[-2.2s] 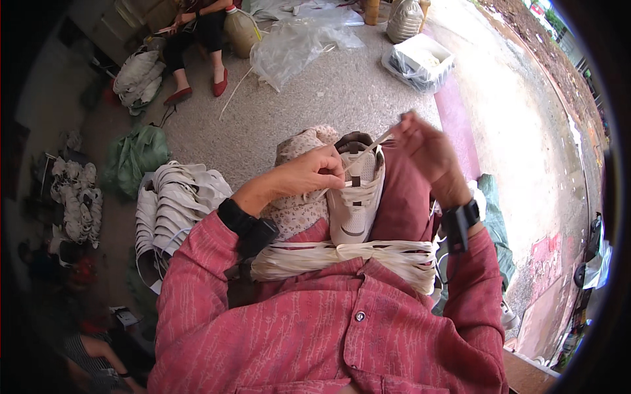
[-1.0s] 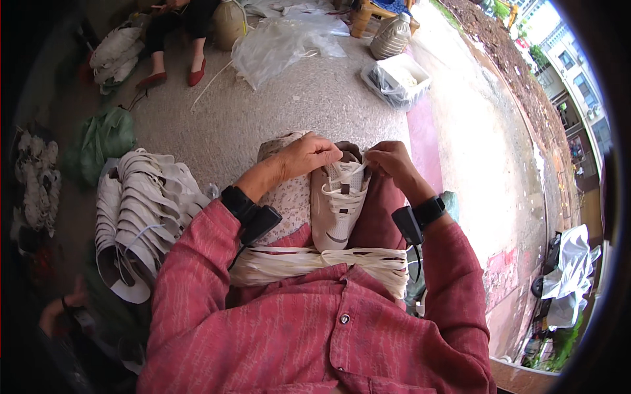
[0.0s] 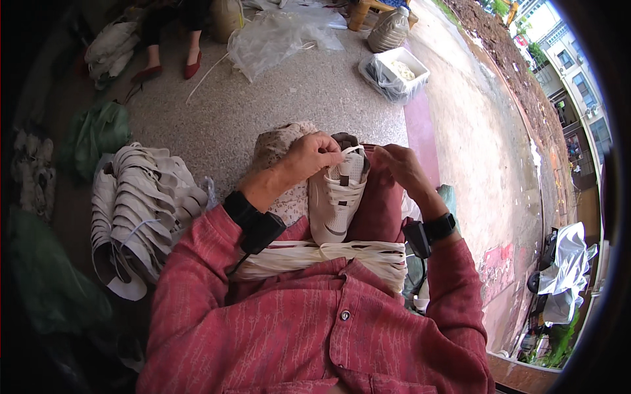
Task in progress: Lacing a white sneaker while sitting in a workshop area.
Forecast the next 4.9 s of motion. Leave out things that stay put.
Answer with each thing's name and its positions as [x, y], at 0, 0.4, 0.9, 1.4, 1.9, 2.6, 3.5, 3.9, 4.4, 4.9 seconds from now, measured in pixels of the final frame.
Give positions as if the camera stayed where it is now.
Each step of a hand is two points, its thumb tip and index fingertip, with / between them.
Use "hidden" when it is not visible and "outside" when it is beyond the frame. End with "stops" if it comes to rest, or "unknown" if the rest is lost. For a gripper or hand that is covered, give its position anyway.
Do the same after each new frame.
white shoelace: [350, 163] [350, 159] [351, 156] [354, 171] [358, 157] [363, 163] [333, 175] stops
left hand: [341, 161]/[337, 162] [339, 162]/[338, 159] [346, 160]/[342, 157] [364, 162]/[367, 151] [362, 163]/[359, 171] [295, 102]/[312, 110] [205, 135]/[222, 130] [214, 133]/[223, 128] [181, 126]/[187, 123] [206, 119]/[212, 120]
right hand: [379, 146]/[376, 156] [362, 151]/[368, 163] [367, 147]/[366, 148] [374, 134]/[361, 144] [381, 132]/[376, 133] [425, 153]/[410, 153] [438, 159]/[430, 155] [374, 181]/[373, 184] [369, 177]/[368, 186] [363, 166]/[360, 162]

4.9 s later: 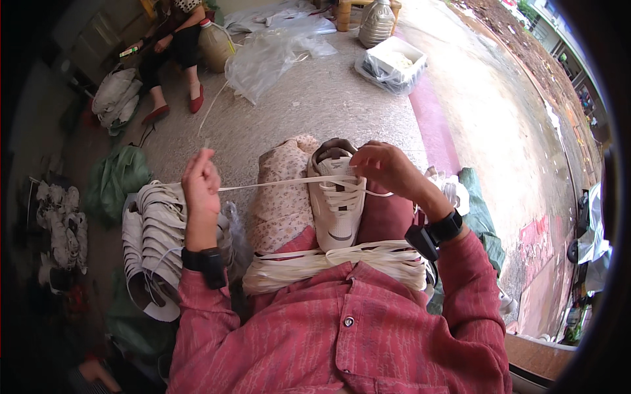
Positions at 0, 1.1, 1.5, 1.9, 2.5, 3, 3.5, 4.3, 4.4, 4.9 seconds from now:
white shoelace: [333, 181] [334, 190] [335, 186] [350, 179] [354, 179] [335, 164] [339, 169] [343, 169] [339, 169] [344, 173]
left hand: [205, 152]/[211, 151] [310, 176]/[304, 175] [311, 195]/[306, 190] [320, 180]/[316, 181] [353, 171]/[352, 167] [274, 122]/[272, 121] [314, 190]/[316, 170] [326, 196]/[326, 177] [327, 196]/[326, 177] [327, 191]/[325, 181]
right hand: [358, 168]/[356, 164] [328, 179]/[326, 173] [340, 168]/[343, 167] [405, 142]/[408, 138] [365, 178]/[363, 183] [388, 154]/[372, 166] [367, 180]/[365, 166] [352, 166]/[365, 174] [344, 172]/[359, 177] [371, 179]/[367, 171]

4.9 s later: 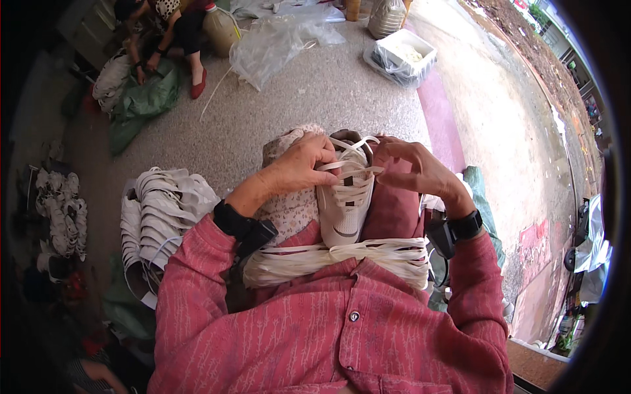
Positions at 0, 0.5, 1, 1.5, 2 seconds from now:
left hand: [334, 184]/[332, 174] [345, 182]/[339, 173] [348, 184]/[344, 177] [333, 145]/[331, 138] [327, 128]/[330, 130]
right hand: [381, 174]/[377, 165] [381, 177]/[371, 163] [377, 168]/[371, 165] [357, 151]/[358, 151] [355, 145]/[351, 141]

